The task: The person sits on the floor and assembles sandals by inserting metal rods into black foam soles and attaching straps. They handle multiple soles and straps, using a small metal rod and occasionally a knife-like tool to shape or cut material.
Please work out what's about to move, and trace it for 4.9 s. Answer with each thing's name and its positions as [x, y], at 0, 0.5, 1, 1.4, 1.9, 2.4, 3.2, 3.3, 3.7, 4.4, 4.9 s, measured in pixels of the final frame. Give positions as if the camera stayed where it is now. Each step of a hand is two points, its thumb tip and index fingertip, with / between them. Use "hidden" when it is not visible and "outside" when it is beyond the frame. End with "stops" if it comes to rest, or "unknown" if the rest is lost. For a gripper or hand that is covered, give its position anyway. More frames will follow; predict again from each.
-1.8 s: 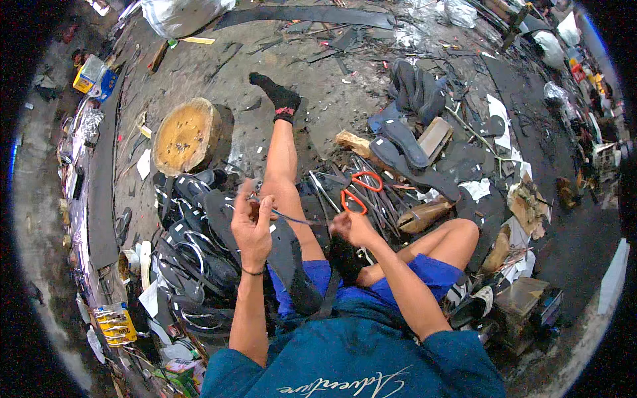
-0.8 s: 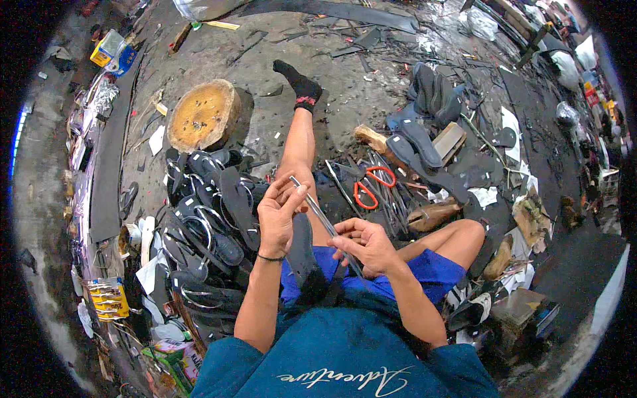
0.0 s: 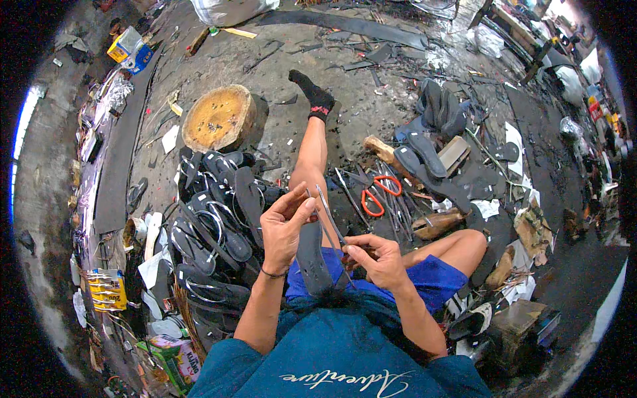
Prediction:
black foam sandal sole: [313, 259] [313, 259] [310, 247] [314, 248] [318, 255] [314, 255] [306, 244] [307, 245] [331, 259] [341, 261] [345, 262]
silver-striped sandal strap: [333, 227] [335, 235] [341, 218] [337, 238] [352, 248] [354, 253] [331, 246] [330, 247] [342, 249] hidden hidden
left hand: [309, 201]/[304, 184] [320, 206]/[316, 192] [320, 220]/[315, 207] [309, 238]/[299, 222] [321, 252]/[313, 232] [322, 246]/[316, 232] [318, 251]/[310, 244] [320, 251]/[314, 241] [330, 256]/[327, 243] [338, 265]/[339, 247] [340, 268]/[339, 251]
right hand: [351, 248]/[345, 241] [348, 249]/[344, 240] [346, 220]/[347, 212] [331, 235]/[334, 230] [333, 248]/[339, 241] [337, 253]/[339, 245] [325, 248]/[330, 238] [330, 247]/[336, 240] [344, 255]/[345, 252] [353, 269]/[352, 259] [356, 269]/[356, 259]

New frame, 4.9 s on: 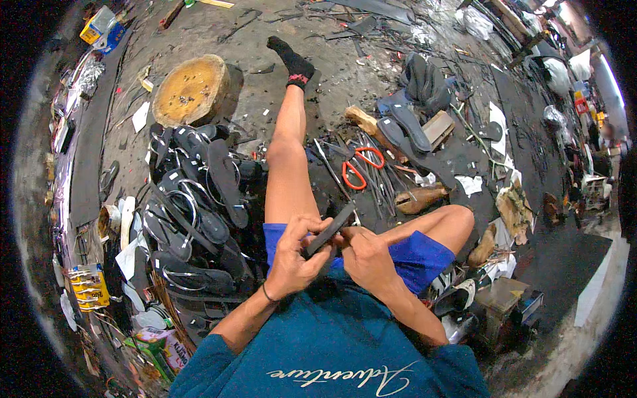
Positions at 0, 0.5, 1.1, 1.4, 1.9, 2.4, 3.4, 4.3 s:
black foam sandal sole: [328, 239] [353, 261] [333, 218] [310, 200] [318, 176] [321, 187] [313, 221] [305, 237]
silver-striped sandal strap: hidden [348, 249] [355, 207] [352, 175] [363, 152] [354, 162] [355, 225] [318, 259]
left hand: [326, 246]/[325, 228] [341, 271]/[342, 254] [332, 246]/[319, 225] [322, 226]/[311, 213] [323, 213]/[313, 189] [324, 220]/[316, 199] [290, 251]/[287, 224] [307, 237]/[305, 224]
right hand: [343, 247]/[342, 236] [357, 267]/[358, 255] [358, 212]/[359, 201] [370, 197]/[371, 189] [347, 210]/[350, 203] [339, 223]/[344, 219] [353, 212]/[351, 204] [332, 232]/[336, 224]

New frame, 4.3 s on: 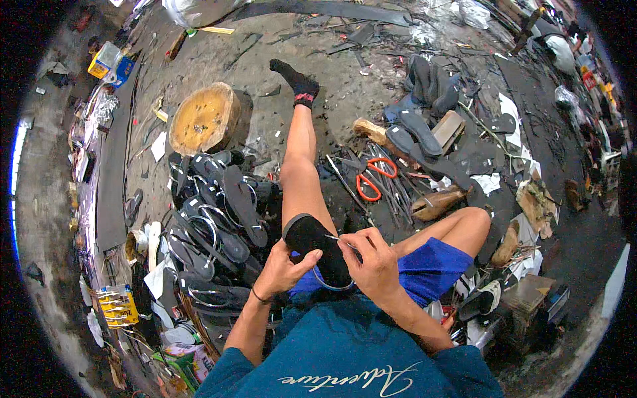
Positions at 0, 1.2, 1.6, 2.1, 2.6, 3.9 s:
black foam sandal sole: [318, 253] [307, 223] [377, 231] [339, 211] hidden hidden
silver-striped sandal strap: [330, 274] [329, 220] [383, 225] [338, 200] hidden hidden
black foam sandal sole: [420, 132] [420, 132] [420, 132] [420, 132] [424, 133] [312, 181]
left hand: [319, 253]/[317, 241] [310, 235]/[298, 214] [366, 270]/[359, 238] [331, 232]/[325, 208] [193, 288]/[158, 288] [306, 182]/[295, 167]
right hand: [342, 247]/[346, 239] [361, 234]/[368, 213] [388, 205]/[393, 188] [350, 241]/[346, 235] [390, 148]/[404, 125] [320, 223]/[322, 215]

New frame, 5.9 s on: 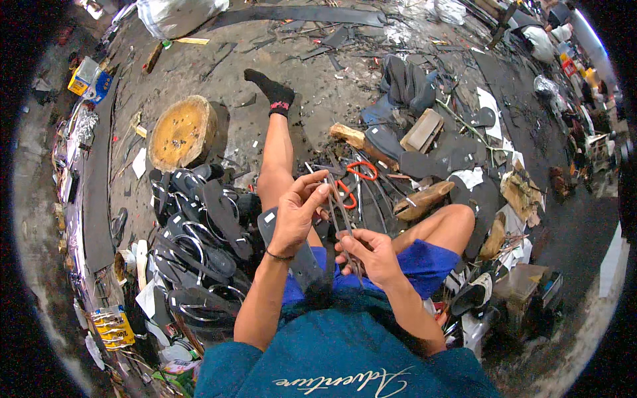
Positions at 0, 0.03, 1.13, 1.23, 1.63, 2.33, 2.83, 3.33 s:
black foam sandal sole: [299, 259] [299, 259] [299, 259] [299, 259] [299, 259] [301, 244] [310, 246] [308, 249]
silver-striped sandal strap: [340, 219] [341, 220] [320, 235] [320, 234] [315, 223] [315, 235] [328, 241] [320, 241]
left hand: [322, 182]/[324, 167] [322, 184]/[325, 171] [292, 201]/[286, 185] [293, 201]/[288, 185] [305, 210]/[300, 197] [298, 241]/[279, 219] [313, 250]/[304, 237] [305, 251]/[301, 233]
right hand: [343, 239]/[336, 238] [341, 238]/[335, 237] [334, 237]/[325, 227] [333, 237]/[325, 228] [323, 230]/[320, 215] [309, 237]/[313, 229] [319, 236]/[328, 231] [323, 244]/[328, 244]

